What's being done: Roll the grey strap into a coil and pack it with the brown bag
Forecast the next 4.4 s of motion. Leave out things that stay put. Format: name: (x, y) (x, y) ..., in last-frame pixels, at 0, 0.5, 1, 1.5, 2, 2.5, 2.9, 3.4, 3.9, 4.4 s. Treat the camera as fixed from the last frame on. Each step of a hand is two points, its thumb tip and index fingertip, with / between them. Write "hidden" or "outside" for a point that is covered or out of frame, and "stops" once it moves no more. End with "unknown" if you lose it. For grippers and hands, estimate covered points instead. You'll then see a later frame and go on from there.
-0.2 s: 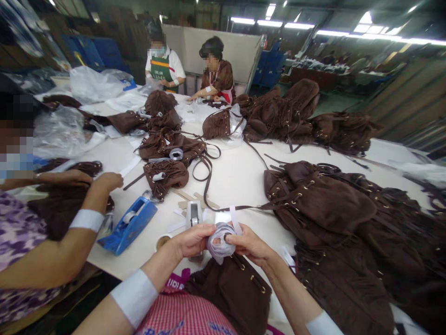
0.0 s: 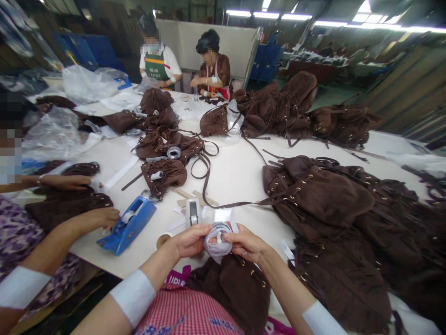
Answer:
grey coiled strap: (219, 240) (216, 251) (210, 237) (215, 239) (218, 240) (217, 239) (221, 240) (218, 242) (212, 240) (216, 253)
small cardboard strip: hidden hidden (241, 231) (231, 249) (229, 246) (230, 241) (227, 242) (225, 249) (229, 252) (223, 248)
left hand: (214, 228)/(220, 232) (224, 237)/(220, 245) (212, 223)/(210, 234) (221, 225)/(218, 232) (223, 231)/(224, 232) (221, 228)/(221, 224) (227, 233)/(224, 239) (223, 238)/(221, 241) (220, 236)/(217, 239) (218, 255)/(228, 251)
right hand: (222, 237)/(220, 232) (220, 258)/(210, 232) (243, 228)/(239, 242) (247, 246)/(242, 250) (242, 241)/(238, 241) (242, 237)/(240, 243) (233, 234)/(230, 239) (224, 248)/(226, 250) (228, 259)/(223, 244) (223, 244)/(221, 249)

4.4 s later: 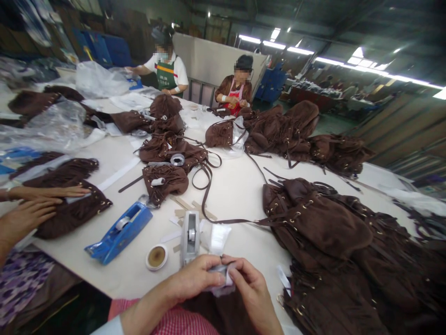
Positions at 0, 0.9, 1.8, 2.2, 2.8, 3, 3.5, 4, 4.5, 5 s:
grey coiled strap: (221, 280) (216, 298) (213, 300) (208, 307) (210, 303) (208, 300) (208, 308) (206, 312) (206, 312) (213, 331)
small cardboard strip: (229, 275) (221, 283) (218, 292) (214, 300) (217, 300) (215, 295) (213, 303) (214, 303) (214, 313) (214, 323)
left hand: (224, 284)/(233, 278) (217, 298)/(224, 295) (216, 309)/(217, 294) (209, 303)/(212, 294) (212, 315)/(215, 293) (211, 310)/(211, 289) (209, 307)/(209, 292) (210, 306)/(209, 293) (212, 307)/(212, 289) (216, 331)/(208, 312)
right hand: (229, 270)/(226, 276) (222, 273)/(217, 265) (220, 286)/(215, 291) (218, 288)/(211, 294) (223, 291)/(214, 295) (221, 289)/(212, 292) (221, 305)/(210, 307) (213, 310)/(214, 315) (218, 307)/(211, 312) (210, 285)/(206, 285)

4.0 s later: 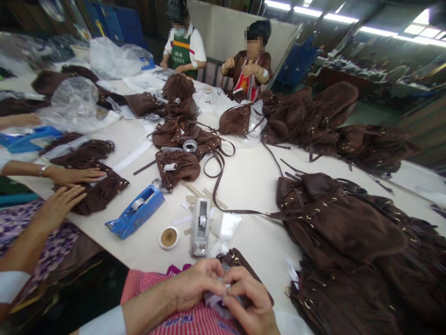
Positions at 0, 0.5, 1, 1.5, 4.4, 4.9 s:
grey coiled strap: (219, 296) (218, 296) (223, 312) hidden (208, 260) (213, 265)
small cardboard strip: (227, 289) (226, 297) (224, 305) hidden (214, 244) (218, 250)
grey tape dispenser: (201, 227) (201, 227) (201, 227) (196, 229) (265, 247) (265, 247)
left hand: (223, 292)/(221, 278) (225, 292)/(225, 275) (227, 313)/(219, 294) (218, 294)/(218, 294) (218, 246)/(208, 245) (224, 253)/(212, 249)
right hand: (226, 296)/(228, 301) (230, 292)/(224, 297) (223, 271)/(219, 270) (190, 248)/(200, 233) (279, 250)/(280, 251) (277, 255)/(277, 256)

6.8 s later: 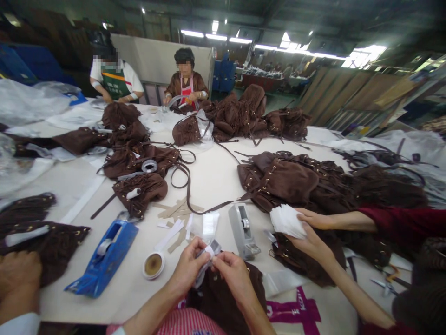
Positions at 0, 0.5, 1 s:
grey coiled strap: (207, 261) (213, 265) (216, 265)
small cardboard strip: (210, 251) (216, 255) (219, 257)
left hand: (213, 254)/(207, 253) (221, 256)/(213, 257) (224, 260)/(216, 261)
right hand: (214, 257)/(215, 268) (219, 263)/(225, 262) (220, 264)/(223, 275)

